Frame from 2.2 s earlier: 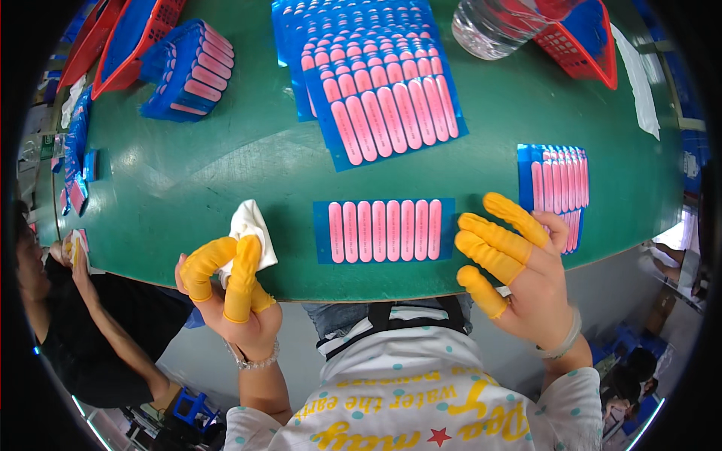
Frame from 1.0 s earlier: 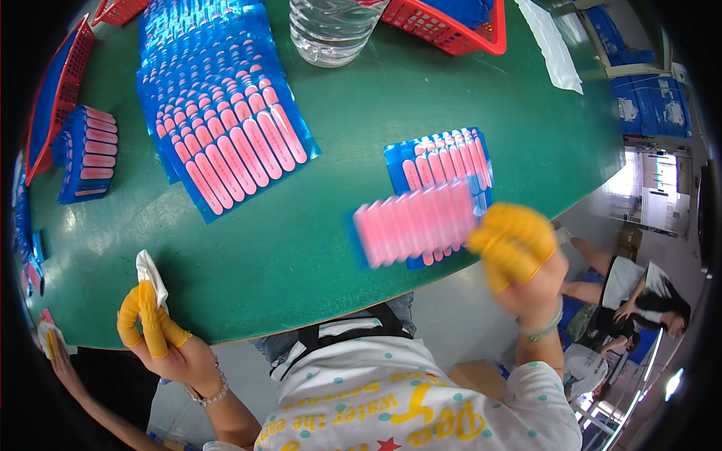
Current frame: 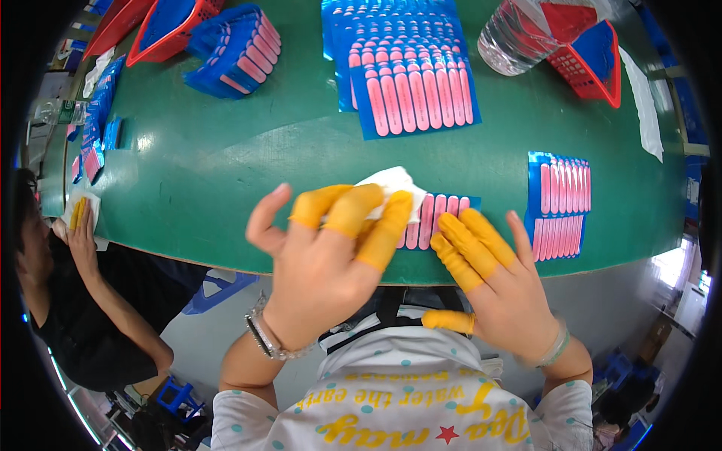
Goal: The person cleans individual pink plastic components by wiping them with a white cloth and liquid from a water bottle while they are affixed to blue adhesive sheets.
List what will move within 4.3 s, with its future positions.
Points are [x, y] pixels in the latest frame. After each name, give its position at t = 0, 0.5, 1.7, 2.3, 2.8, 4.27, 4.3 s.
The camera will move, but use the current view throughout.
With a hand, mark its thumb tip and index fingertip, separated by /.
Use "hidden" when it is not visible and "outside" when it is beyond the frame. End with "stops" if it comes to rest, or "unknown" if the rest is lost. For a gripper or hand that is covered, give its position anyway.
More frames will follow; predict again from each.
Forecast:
white wiping cloth: [391, 194] [388, 191] [401, 249] [403, 245] [426, 246] [248, 204] [249, 200]
left hand: [361, 237]/[387, 209] [383, 249]/[413, 221] [396, 289]/[423, 265] [396, 289]/[425, 264] [407, 286]/[438, 261] [240, 236]/[240, 215] [242, 235]/[242, 214]
right hand: [428, 319]/[440, 245] [430, 306]/[439, 248] [446, 283]/[459, 237] [454, 283]/[467, 238] [460, 279]/[469, 237] [462, 296]/[478, 248] [462, 294]/[478, 247]

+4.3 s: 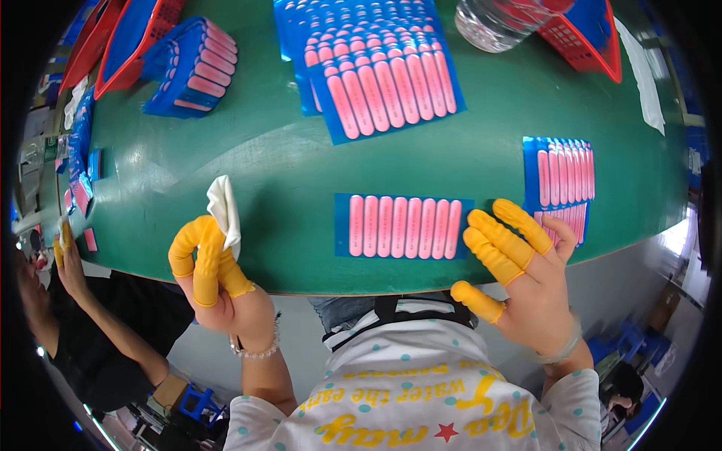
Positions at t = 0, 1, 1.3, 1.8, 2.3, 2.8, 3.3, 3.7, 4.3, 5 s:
white wiping cloth: [224, 213] [231, 204] [246, 198] [338, 197] [388, 175] [393, 179] [397, 214] [396, 232] [413, 230] [421, 224]
blue sheet of pink pieces: [404, 228] [564, 162] stops
blue sheet of pink pieces: [391, 95] [391, 95] [391, 95] [394, 214] [408, 218] [404, 217] [398, 218] stops
left hand: [224, 249]/[219, 230] [223, 238]/[218, 219] [242, 234]/[238, 212] [314, 239]/[337, 209] [371, 238]/[402, 207] [379, 241]/[408, 201] [387, 268]/[413, 238] [387, 287]/[412, 257] [398, 283]/[428, 253] [405, 274]/[434, 249]
right hand: [458, 289]/[473, 239] [606, 216]/[602, 188] [500, 205]/[519, 130] [416, 311]/[430, 229] [423, 303]/[431, 232] [441, 285]/[441, 228] [447, 286]/[449, 222] [454, 284]/[459, 225] [456, 282]/[461, 227] [449, 296]/[467, 229]

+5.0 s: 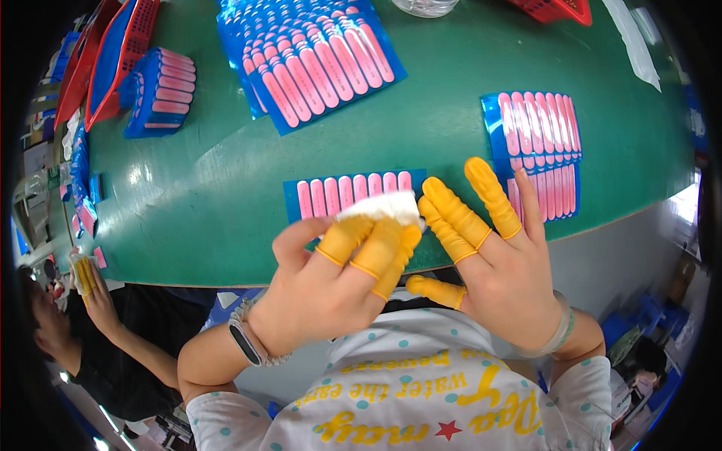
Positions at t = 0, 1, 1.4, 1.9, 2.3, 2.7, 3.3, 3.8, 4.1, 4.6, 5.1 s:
white wiping cloth: [384, 211] [211, 222] [211, 213] [230, 209] [313, 169] [308, 170] [326, 158] [338, 164] [336, 174] [348, 211] [359, 225]
blue sheet of pink pieces: [355, 204] [383, 249] [533, 135] stops
blue sheet of pink pieces: [328, 76] [328, 76] [328, 76] [335, 79] [345, 208] stops
left hand: [374, 263]/[398, 234] [209, 252]/[198, 236] [209, 242]/[203, 221] [232, 243]/[228, 218] [309, 229]/[325, 197] [321, 235]/[331, 203] [332, 223]/[336, 183] [343, 230]/[355, 195] [340, 243]/[353, 206] [353, 264]/[368, 230] [369, 277]/[381, 240]
right hand: [425, 283]/[432, 211] [461, 302]/[437, 289] [609, 183]/[599, 158] [352, 206]/[361, 85] [369, 292]/[373, 223] [377, 288]/[376, 224] [388, 275]/[393, 213] [391, 278]/[392, 214] [390, 280]/[390, 215] [403, 274]/[407, 208] [409, 275]/[419, 206]

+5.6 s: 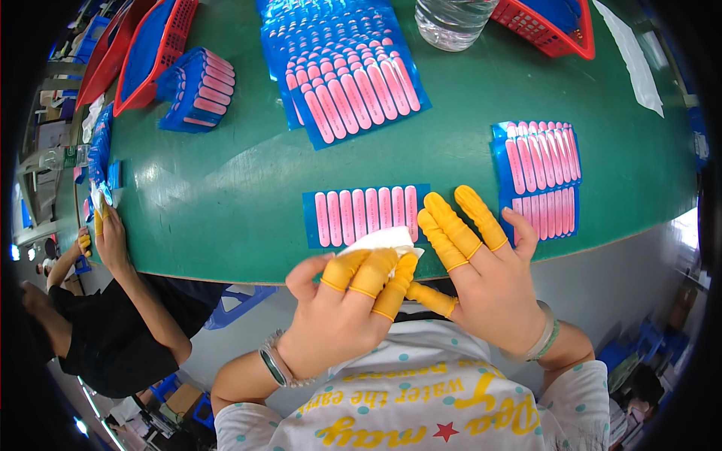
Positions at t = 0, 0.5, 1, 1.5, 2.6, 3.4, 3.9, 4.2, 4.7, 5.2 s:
white wiping cloth: [382, 242] [381, 215] [256, 228] [247, 216] [352, 167] [376, 169] [376, 195] [375, 163] [377, 184] [376, 222]
blue sheet of pink pieces: [367, 216] [363, 221] [368, 226] [474, 222] [540, 159] stops
blue sheet of pink pieces: [362, 100] [362, 100] [362, 100] [362, 100] [383, 208] [396, 207] [395, 193] [393, 196] [398, 194] [391, 202]
left hand: [385, 289]/[403, 255] [384, 265]/[399, 230] [257, 259]/[258, 237] [242, 245]/[239, 224] [337, 221]/[356, 186] [377, 234]/[390, 197] [379, 240]/[395, 202] [381, 218]/[393, 186] [383, 235]/[394, 204] [380, 264]/[394, 238]
right hand: [417, 286]/[429, 221] [415, 289]/[429, 224] [425, 292]/[432, 224] [527, 265]/[514, 243] [404, 304]/[415, 226] [406, 295]/[417, 226] [412, 283]/[422, 218] [410, 288]/[420, 221] [414, 283]/[417, 215] [412, 286]/[420, 221]

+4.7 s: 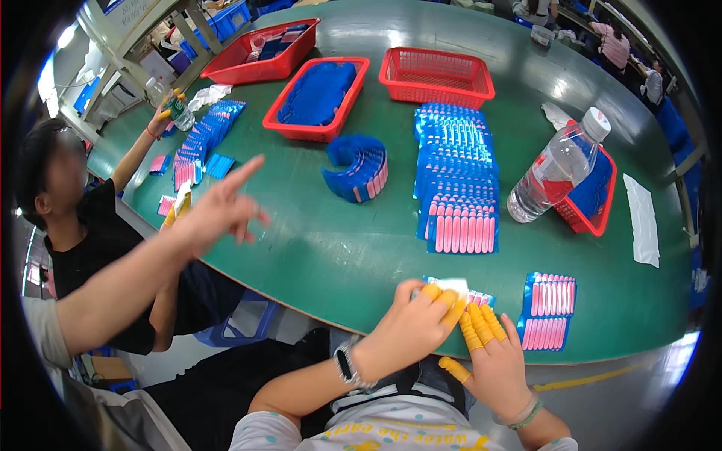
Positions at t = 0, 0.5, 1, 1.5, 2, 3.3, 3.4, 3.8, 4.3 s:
white wiping cloth: [451, 290] [442, 313] [439, 310] [455, 310] [461, 309] [474, 286] [463, 294] [472, 280] [395, 276]
left hand: [442, 323]/[457, 305] [434, 341]/[450, 327] [428, 342]/[444, 326] [444, 341]/[462, 325] [448, 341]/[465, 325] [463, 328]/[476, 310] [454, 333]/[470, 316] [460, 314]/[479, 296] [380, 294]/[392, 281]
right hand: [446, 364]/[467, 317] [446, 364]/[467, 321] [451, 361]/[469, 319] [464, 354]/[484, 314] [467, 356]/[487, 318] stops

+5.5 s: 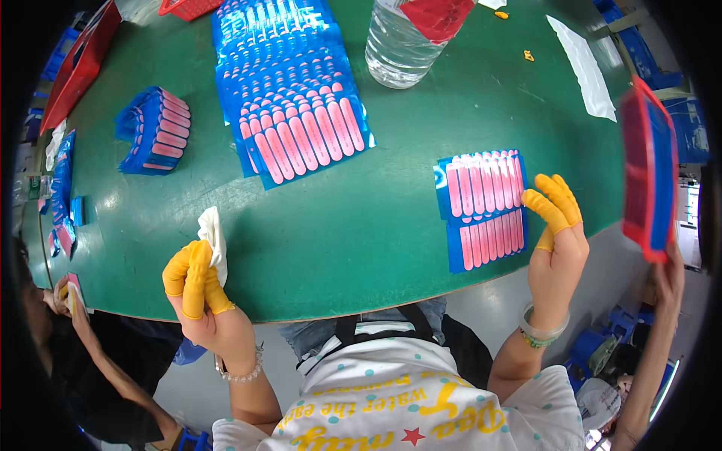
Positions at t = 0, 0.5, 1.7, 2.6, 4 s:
white wiping cloth: [212, 242] [234, 233] [329, 196] [340, 269] [233, 282]
blue sheet of pink pieces: [309, 140] [326, 208] [341, 250] stops
left hand: [209, 269]/[201, 248] [237, 267]/[237, 247] [327, 266]/[345, 232] [344, 324]/[361, 295] [244, 312]/[242, 301]
right hand: [544, 224]/[526, 200] [350, 298]/[360, 220] [377, 316]/[375, 262] [397, 305]/[392, 256] [401, 319]/[405, 245]

